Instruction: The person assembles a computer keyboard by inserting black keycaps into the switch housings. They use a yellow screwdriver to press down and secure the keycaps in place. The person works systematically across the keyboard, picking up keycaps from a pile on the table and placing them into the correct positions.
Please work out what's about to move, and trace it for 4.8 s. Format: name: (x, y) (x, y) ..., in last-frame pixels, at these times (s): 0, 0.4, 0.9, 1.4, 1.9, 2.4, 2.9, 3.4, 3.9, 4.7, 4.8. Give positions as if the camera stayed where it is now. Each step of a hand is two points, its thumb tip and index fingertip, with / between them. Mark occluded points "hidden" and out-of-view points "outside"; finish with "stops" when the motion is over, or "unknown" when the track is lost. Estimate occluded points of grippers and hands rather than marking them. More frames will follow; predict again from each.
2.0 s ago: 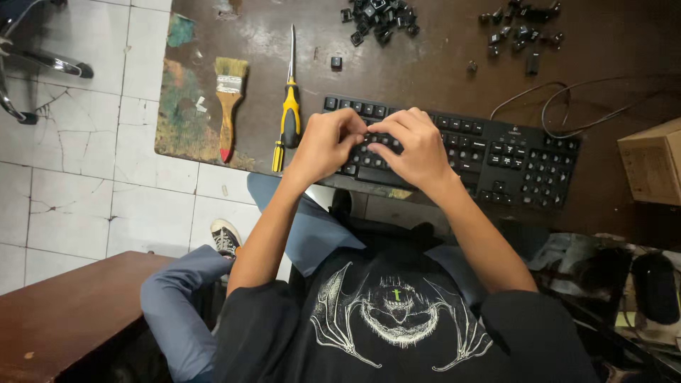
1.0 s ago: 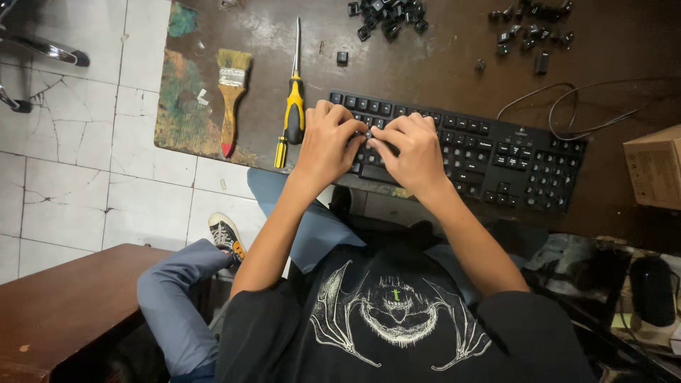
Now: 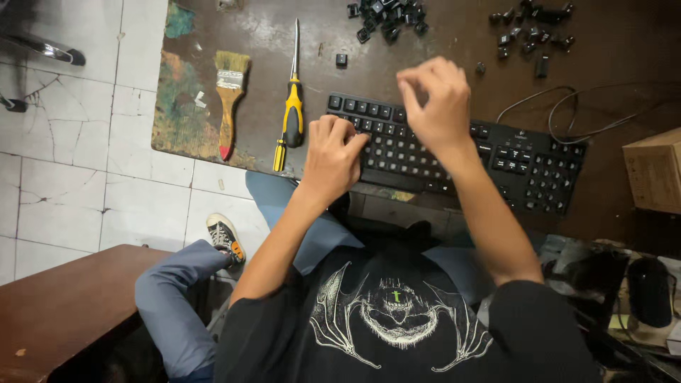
black keycap: hidden (390, 37) (385, 124) (391, 140) (401, 137) (404, 152) (406, 165) (408, 176) (434, 183) (427, 180) (426, 177)
left hand: (352, 146)/(362, 139) (350, 147)/(364, 138) (383, 132)/(383, 115) (385, 146)/(388, 134) (396, 149)/(396, 137) (366, 136)/(367, 123) (341, 156)/(342, 143) (404, 182)/(413, 170) (431, 189)/(439, 177) (424, 185)/(432, 174) (423, 182)/(431, 171)
right hand: (403, 81)/(401, 81) (396, 38)/(392, 37) (388, 125)/(389, 123) (398, 140)/(401, 127) (407, 142)/(411, 133) (449, 134)/(449, 124) (370, 174)/(369, 161) (480, 178)/(478, 172) (464, 198)/(465, 187) (445, 197)/(450, 184) (442, 197)/(447, 183)

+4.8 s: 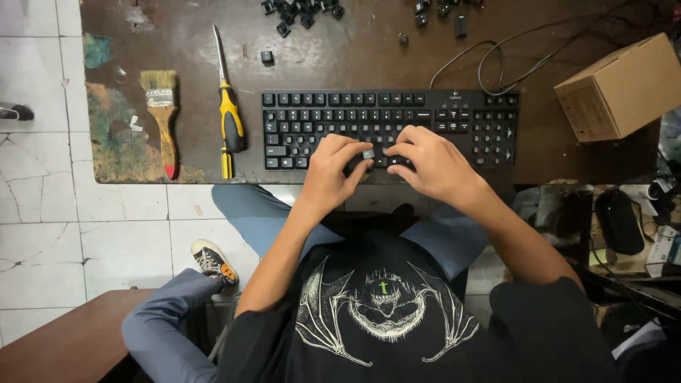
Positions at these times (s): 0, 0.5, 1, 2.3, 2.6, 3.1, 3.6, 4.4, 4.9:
black keycap: (368, 153) (370, 155) (375, 156) (395, 162) (397, 161) (396, 160) (423, 162) hidden hidden
left hand: (367, 159)/(371, 146) (371, 161)/(373, 149) (374, 162)/(378, 149) (394, 167)/(398, 157) (396, 170)/(398, 160) (396, 166)/(399, 156) (423, 167)/(425, 162) (426, 171)/(427, 160) (366, 150)/(367, 142)
right hand: (391, 170)/(393, 156) (405, 170)/(406, 156) (401, 167)/(402, 161) (421, 157)/(419, 147) (424, 156)/(416, 147) (433, 141)/(424, 129) (448, 135)/(442, 126) (439, 131)/(438, 119) (395, 164)/(394, 155)

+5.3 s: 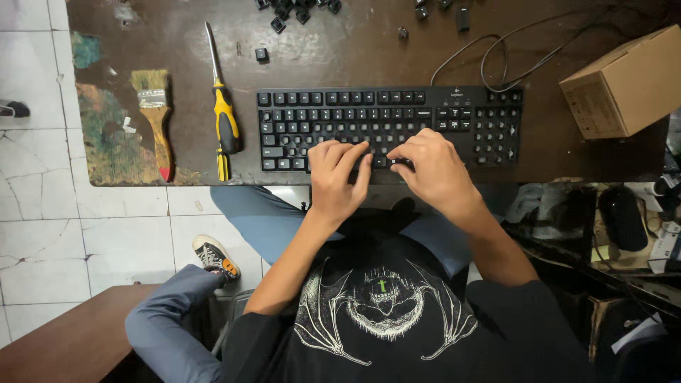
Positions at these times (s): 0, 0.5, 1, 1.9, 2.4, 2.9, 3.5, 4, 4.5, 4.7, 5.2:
black keycap: hidden hidden hidden hidden hidden hidden (352, 128) (335, 134) (312, 127) stops
left hand: (367, 154)/(368, 144) (369, 156)/(369, 144) (377, 160)/(377, 150) (392, 168)/(387, 167) (270, 55)/(257, 45) (282, 30)/(274, 31) (353, 134)/(353, 114) (337, 141)/(332, 123) (310, 133)/(312, 125) (313, 132)/(314, 127) (316, 125)/(314, 136)
right hand: (395, 166)/(394, 159) (395, 163)/(396, 162) (394, 157)/(393, 158) (401, 159)/(399, 157) (405, 143)/(402, 144) (408, 144)/(407, 144) (355, 129)/(356, 122) (344, 131)/(341, 123) (336, 122)/(332, 116) (329, 125)/(327, 122) (324, 128)/(323, 124)

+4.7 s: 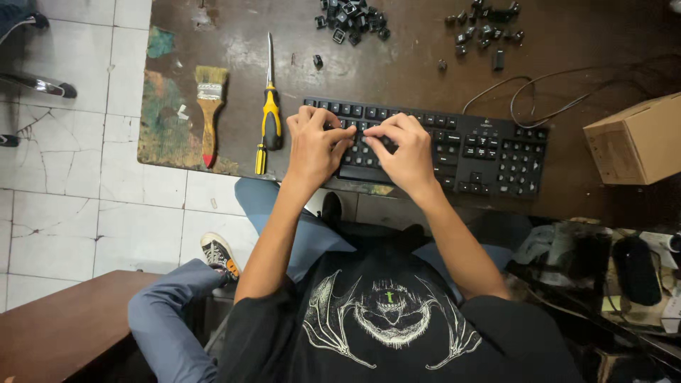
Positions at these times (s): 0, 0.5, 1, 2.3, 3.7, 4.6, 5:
black keycap: hidden hidden hidden (380, 115) (337, 78) stops
black keycap: hidden hidden hidden hidden (371, 95) (366, 137) (368, 136)
left hand: (351, 141)/(353, 136) (355, 135)/(351, 145) (352, 136)/(347, 145) (372, 120)/(372, 101) (359, 113)/(360, 92) (362, 137)/(359, 139) (366, 135)/(361, 140)
right hand: (367, 136)/(367, 132) (361, 139)/(361, 134) (359, 139)/(360, 141) (384, 107)/(379, 111) (375, 92)/(374, 84) (371, 139)/(367, 135) (372, 137)/(373, 143)

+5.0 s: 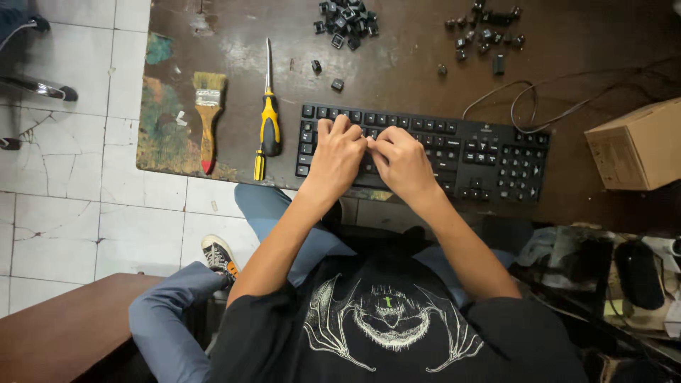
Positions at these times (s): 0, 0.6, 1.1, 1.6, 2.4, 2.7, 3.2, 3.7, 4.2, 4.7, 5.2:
yellow and black flathead screwdriver: (269, 110) (269, 110) (269, 110) (267, 108) (313, 193) (307, 189) (319, 199) (321, 207) (303, 204) stops
left hand: (366, 142)/(362, 147) (359, 152)/(360, 149) (321, 135)/(320, 127) (269, 119)/(257, 106) (308, 205)/(309, 191) (300, 195)/(303, 182) (316, 210)/(315, 195) (315, 218)/(315, 204) (300, 212)/(298, 199) (304, 210)/(301, 197) (305, 209)/(303, 197)
right hand: (372, 144)/(374, 150) (385, 111)/(383, 108) (365, 148)/(364, 145) (371, 145)/(365, 147) (367, 144)/(363, 144) (367, 146)/(363, 144) (367, 147)/(364, 145) (365, 147)/(362, 142) (361, 147)/(365, 155) (362, 147)/(360, 141) (359, 141)/(363, 133)

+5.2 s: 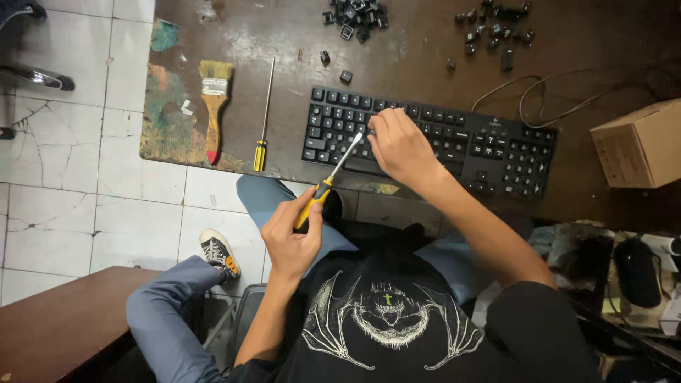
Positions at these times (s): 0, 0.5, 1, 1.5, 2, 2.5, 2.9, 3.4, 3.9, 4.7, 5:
yellow and black flathead screwdriver: (319, 195) (324, 195) (332, 193) (322, 196) (284, 128) (304, 133) (305, 147) (308, 149) stops
black keycap: hidden hidden (373, 133) (373, 135) (395, 115) (394, 128) (386, 129) (382, 137) (375, 140) stops
left hand: (316, 202)/(315, 189) (324, 203)/(322, 188) (329, 203)/(329, 189) (308, 199)/(315, 188) (300, 142)/(281, 125) (316, 146)/(301, 131) (315, 161)/(301, 145) (319, 162)/(304, 145) stops
right hand: (369, 136)/(373, 127) (368, 136)/(376, 127) (378, 135)/(372, 129) (374, 133)/(380, 135) (400, 115)/(389, 109) (404, 121)/(388, 124) (391, 133)/(384, 121) (386, 146)/(380, 131) (380, 143)/(376, 143) stops

